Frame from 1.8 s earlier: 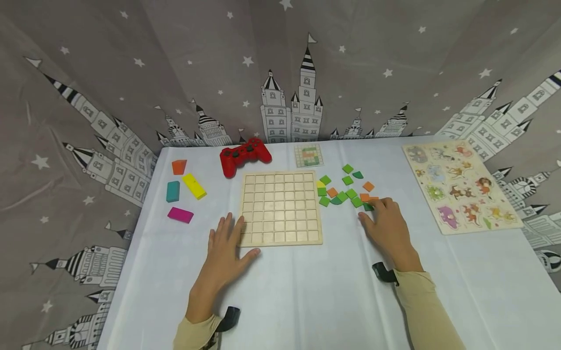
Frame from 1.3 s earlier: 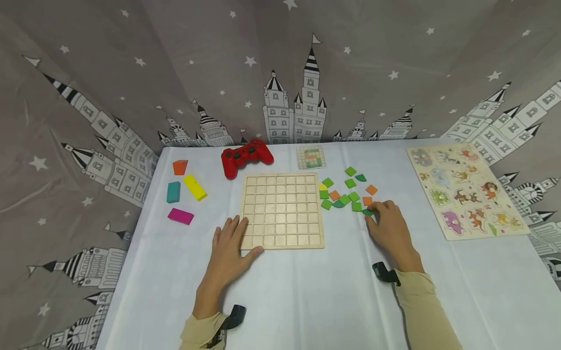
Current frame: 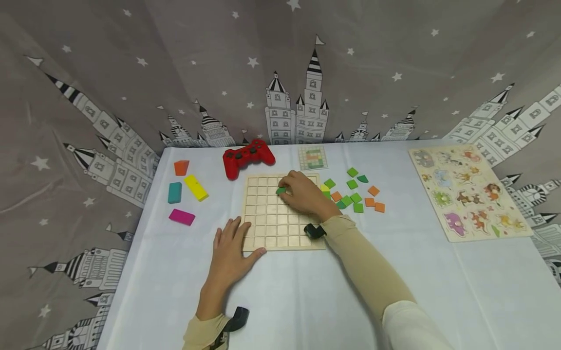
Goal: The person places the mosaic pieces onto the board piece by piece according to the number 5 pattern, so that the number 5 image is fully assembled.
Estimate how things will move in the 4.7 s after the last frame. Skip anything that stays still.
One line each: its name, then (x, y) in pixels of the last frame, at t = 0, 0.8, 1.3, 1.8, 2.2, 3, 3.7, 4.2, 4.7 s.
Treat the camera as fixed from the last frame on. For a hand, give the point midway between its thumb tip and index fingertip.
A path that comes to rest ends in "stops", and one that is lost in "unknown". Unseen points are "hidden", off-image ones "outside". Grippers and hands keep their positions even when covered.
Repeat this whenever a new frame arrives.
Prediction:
orange square tile: (380, 207) (380, 207) (380, 207) (380, 207) (380, 208) (380, 208) (336, 198) (279, 198) (271, 200)
right hand: (270, 191) (261, 190) (262, 190) (278, 189) (332, 195) (371, 209) (326, 199) (270, 197) (263, 199)

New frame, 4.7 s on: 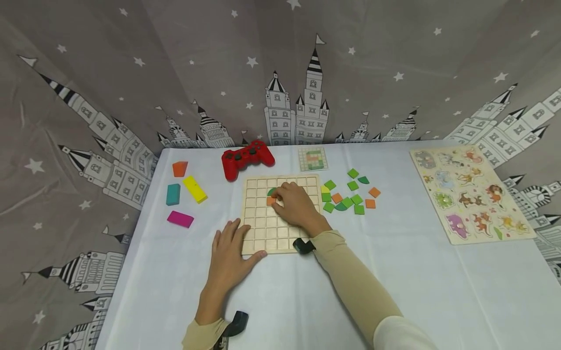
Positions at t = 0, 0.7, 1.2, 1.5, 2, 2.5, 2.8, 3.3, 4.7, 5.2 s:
orange square tile: (370, 203) (370, 203) (370, 204) (370, 204) (370, 206) (367, 204) (330, 203) (276, 209) (271, 211) (271, 211)
right hand: (262, 200) (278, 200) (342, 197) (360, 203) (360, 207) (355, 204) (320, 202) (266, 209) (285, 208) (356, 193)

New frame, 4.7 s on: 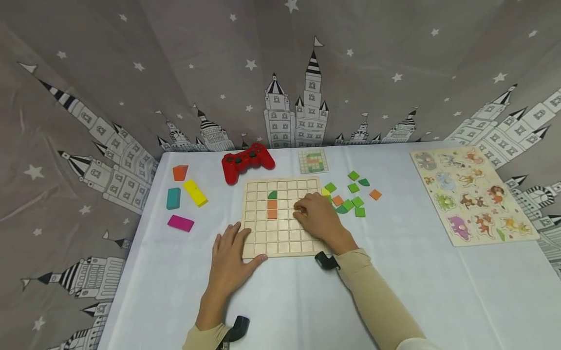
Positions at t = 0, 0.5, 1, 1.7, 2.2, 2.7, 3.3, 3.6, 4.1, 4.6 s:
orange square tile: (375, 194) (375, 194) (375, 195) (356, 193) (305, 205) (287, 210) (281, 213) stops
right hand: (285, 210) (357, 195) (367, 197) (346, 195) (296, 206) (277, 211) (273, 213) (274, 213) (276, 213) (314, 201)

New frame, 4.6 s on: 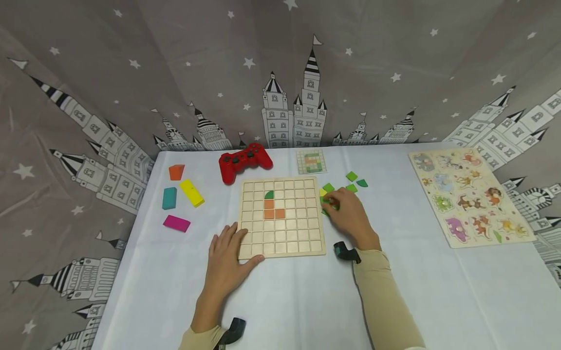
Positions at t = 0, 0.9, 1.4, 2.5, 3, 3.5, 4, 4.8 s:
orange square tile: (337, 200) (338, 196) (339, 197) (307, 204) (291, 212) stops
right hand: (312, 202) (329, 196) (330, 196) (296, 204) (281, 212) (281, 212) (281, 212) (292, 210)

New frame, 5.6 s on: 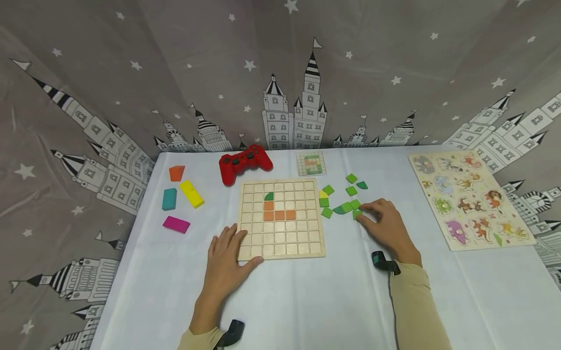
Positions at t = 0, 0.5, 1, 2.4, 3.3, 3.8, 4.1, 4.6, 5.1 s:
light green square tile: (357, 215) (358, 216) (350, 210) (279, 195) stops
right hand: (348, 213) (349, 216) (341, 212) (270, 193) (269, 194) (276, 193) (305, 196) (350, 202) (348, 206)

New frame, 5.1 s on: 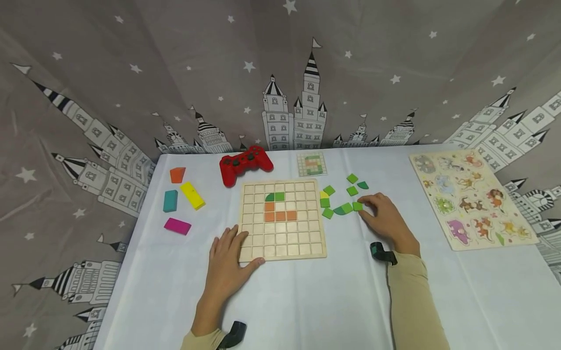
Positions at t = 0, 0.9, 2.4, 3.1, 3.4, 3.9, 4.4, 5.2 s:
light green square tile: (357, 206) (349, 200) (290, 195) stops
right hand: (349, 206) (340, 201) (281, 194) (278, 195) (282, 195) (329, 201) (338, 208) (339, 206)

